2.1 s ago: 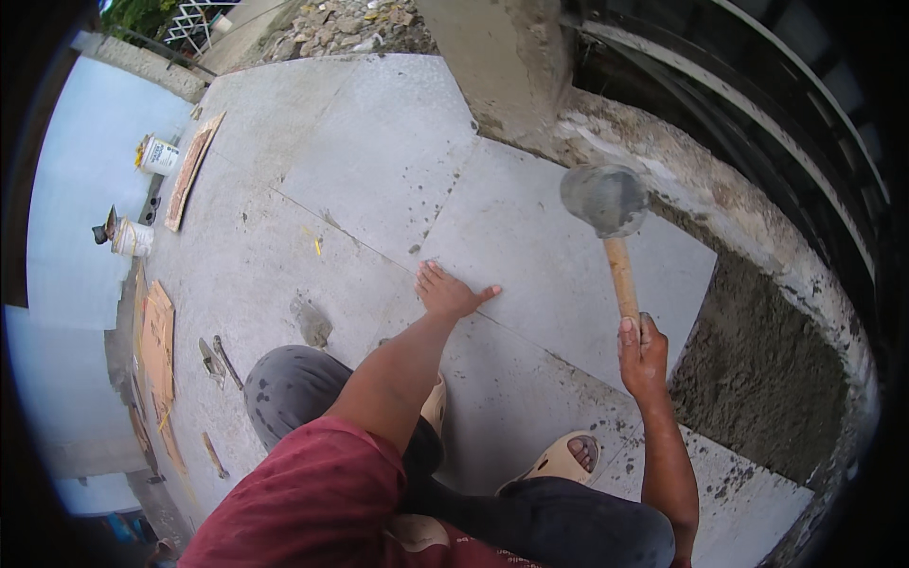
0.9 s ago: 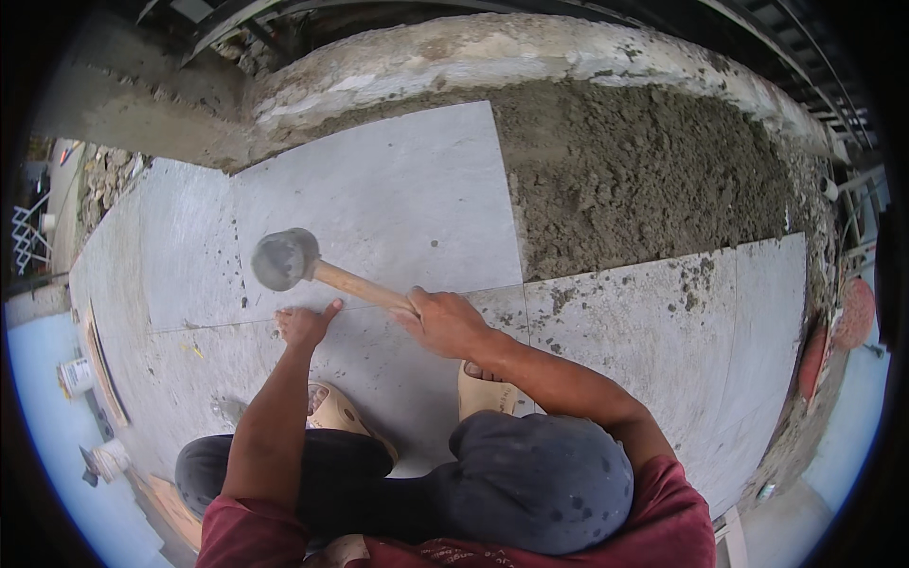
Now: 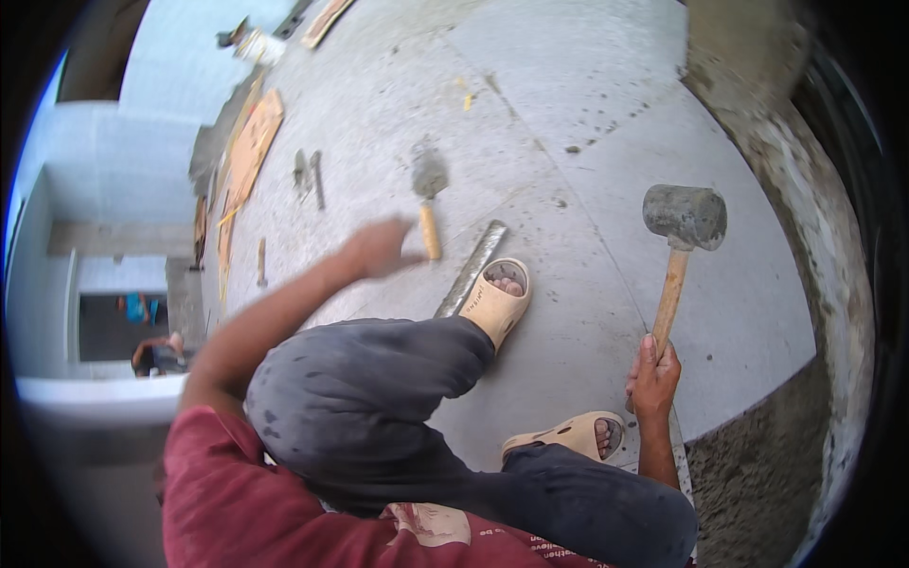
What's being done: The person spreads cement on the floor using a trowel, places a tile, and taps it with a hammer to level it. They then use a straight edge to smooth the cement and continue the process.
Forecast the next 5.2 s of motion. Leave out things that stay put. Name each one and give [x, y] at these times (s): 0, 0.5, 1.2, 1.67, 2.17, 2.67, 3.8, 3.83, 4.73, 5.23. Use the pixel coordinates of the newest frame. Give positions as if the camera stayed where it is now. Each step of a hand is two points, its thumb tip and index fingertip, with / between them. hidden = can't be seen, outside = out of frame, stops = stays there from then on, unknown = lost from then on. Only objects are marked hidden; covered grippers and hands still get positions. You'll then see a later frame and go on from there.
rubber mallet with wooden handle: [676, 263] [693, 297] [719, 309] [697, 309] [669, 298] [665, 288] stops
steel trowel with wooden handle: [428, 196] [428, 196] [428, 196] [428, 196] [428, 196] [428, 196] [518, 156] [551, 160] [731, 538] [766, 455]
long metal straight edge: [470, 273] [470, 273] [559, 220] [568, 226] [582, 229] [563, 229] [661, 229] stops
left hand: [422, 260]/[408, 225] [453, 402]/[440, 392] [505, 276]/[500, 253] [488, 282]/[477, 271] [492, 285]/[480, 276] [458, 279]/[448, 269] [504, 219]/[492, 212] [528, 229]/[519, 217] unknown
right hand: [646, 336]/[641, 353] [674, 361]/[667, 375] [683, 379]/[670, 397] [665, 376]/[653, 397] [642, 364]/[635, 385] [617, 346]/[608, 356] [590, 323]/[601, 324] [598, 317]/[611, 314] [712, 539]/[701, 544] [744, 457]/[737, 465]

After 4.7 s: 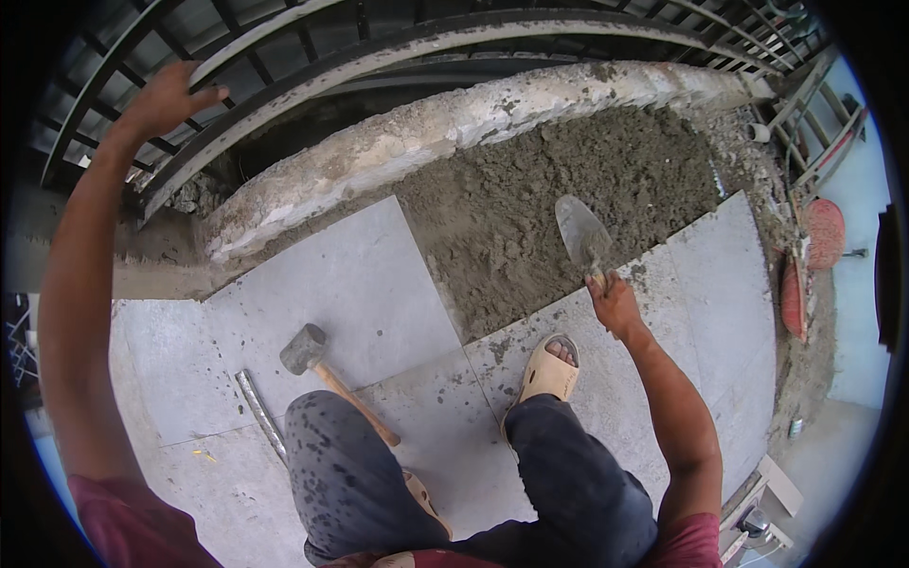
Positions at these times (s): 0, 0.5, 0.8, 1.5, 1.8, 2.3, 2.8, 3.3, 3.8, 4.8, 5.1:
steel trowel with wooden handle: [589, 256] [498, 232] [524, 188] [509, 190] [505, 226] [522, 272] [545, 273] [513, 302] [411, 251] [485, 341] [511, 344]
left hand: [213, 94]/[194, 69] [223, 91]/[200, 92] [221, 89]/[200, 88] [224, 90]/[206, 93] [222, 95]/[200, 93] [207, 94]/[185, 100] [220, 87]/[202, 92] stops
right hand: [594, 275]/[606, 280] [500, 264]/[518, 261] [517, 221]/[535, 222] [522, 221]/[540, 223] [521, 245]/[538, 237] [542, 309]/[559, 300] [556, 318]/[572, 303] [536, 336]/[551, 315] [449, 259]/[462, 251] [516, 350]/[529, 345] [545, 358]/[553, 344]

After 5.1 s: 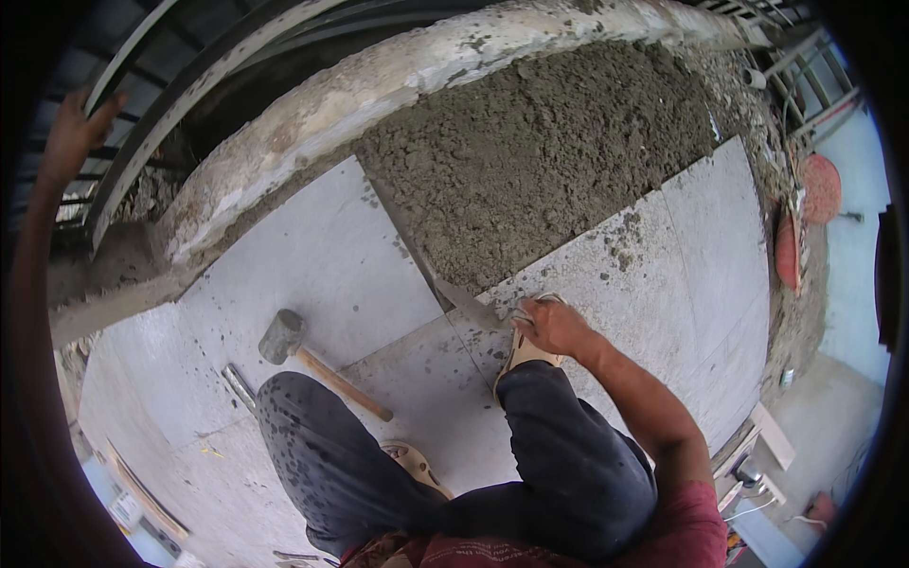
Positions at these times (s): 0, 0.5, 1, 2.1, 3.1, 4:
steel trowel with wooden handle: [486, 314] [506, 230] [510, 186] [521, 141] [547, 99] [537, 150]
left hand: [117, 98]/[107, 103] [100, 118]/[91, 131] [103, 121]/[93, 131] [103, 124]/[95, 136] [108, 123]/[98, 131] [93, 144]/[86, 146]
right hand: [525, 319]/[533, 302] [547, 242]/[556, 234] [531, 202]/[535, 194] [541, 161]/[549, 159] [549, 127]/[551, 125] [559, 149]/[552, 149]

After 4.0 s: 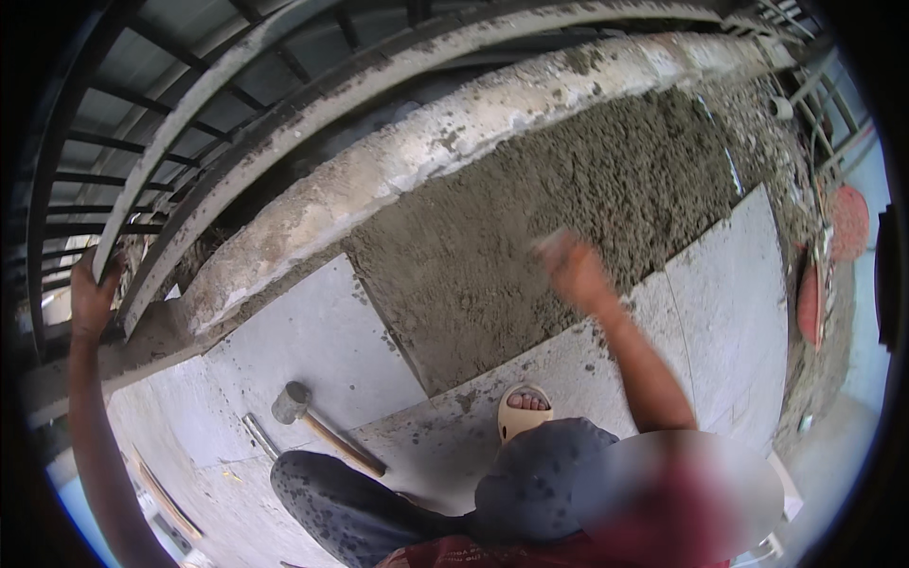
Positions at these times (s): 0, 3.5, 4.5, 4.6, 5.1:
steel trowel with wooden handle: [533, 248] [643, 271] [634, 204] [659, 184] [598, 174]
right hand: [554, 250]/[551, 246] [663, 296]/[668, 287] [647, 223]/[653, 216] [672, 201]/[679, 196] [624, 180]/[632, 180]

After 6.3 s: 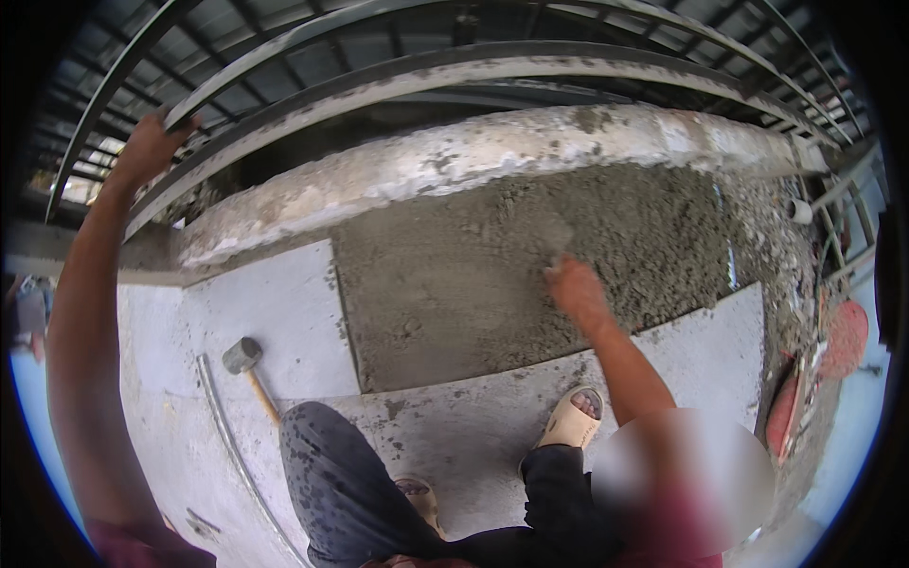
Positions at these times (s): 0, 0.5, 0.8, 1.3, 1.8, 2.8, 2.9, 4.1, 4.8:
steel trowel with wooden handle: [557, 250] [500, 289] [418, 245] [375, 245] [396, 352] [551, 337] [575, 332] [547, 264] [602, 218]
left hand: [192, 118]/[174, 119] [205, 114]/[189, 105] [199, 113]/[181, 111] [205, 110]/[183, 114] [206, 103]/[186, 98] [175, 115]/[172, 101] [169, 119]/[166, 106] [178, 114]/[161, 111] [178, 116]/[161, 121]
right hand: [551, 271]/[567, 263] [499, 309]/[516, 298] [431, 287]/[445, 273] [395, 250]/[406, 238] [409, 359]/[429, 349] [570, 369]/[583, 363] [587, 364]/[600, 361] [558, 275]/[554, 272] [610, 222]/[589, 230]

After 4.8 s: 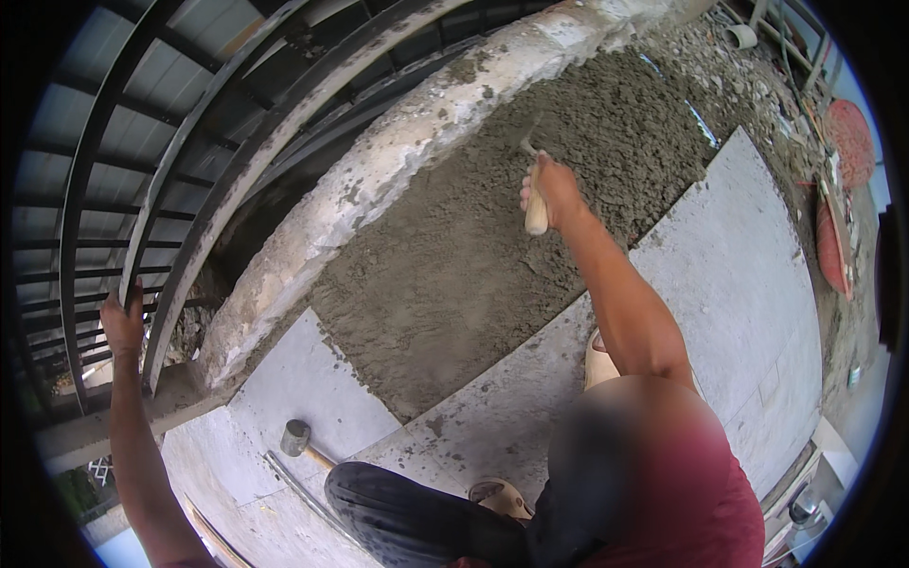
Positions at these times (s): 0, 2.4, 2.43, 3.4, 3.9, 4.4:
steel trowel with wooden handle: [531, 153] [459, 235] [463, 237] [424, 331] [485, 354] [522, 303]
left hand: [133, 285]/[124, 295] [165, 281]/[153, 279] [161, 279]/[149, 279] [141, 285]/[132, 289] [140, 280]/[131, 280] [176, 291]/[137, 285]
right hand: [541, 152]/[526, 172] [486, 243]/[496, 233] [483, 252]/[494, 241] [433, 333]/[449, 321] [515, 347]/[520, 338] [652, 386]/[647, 377]

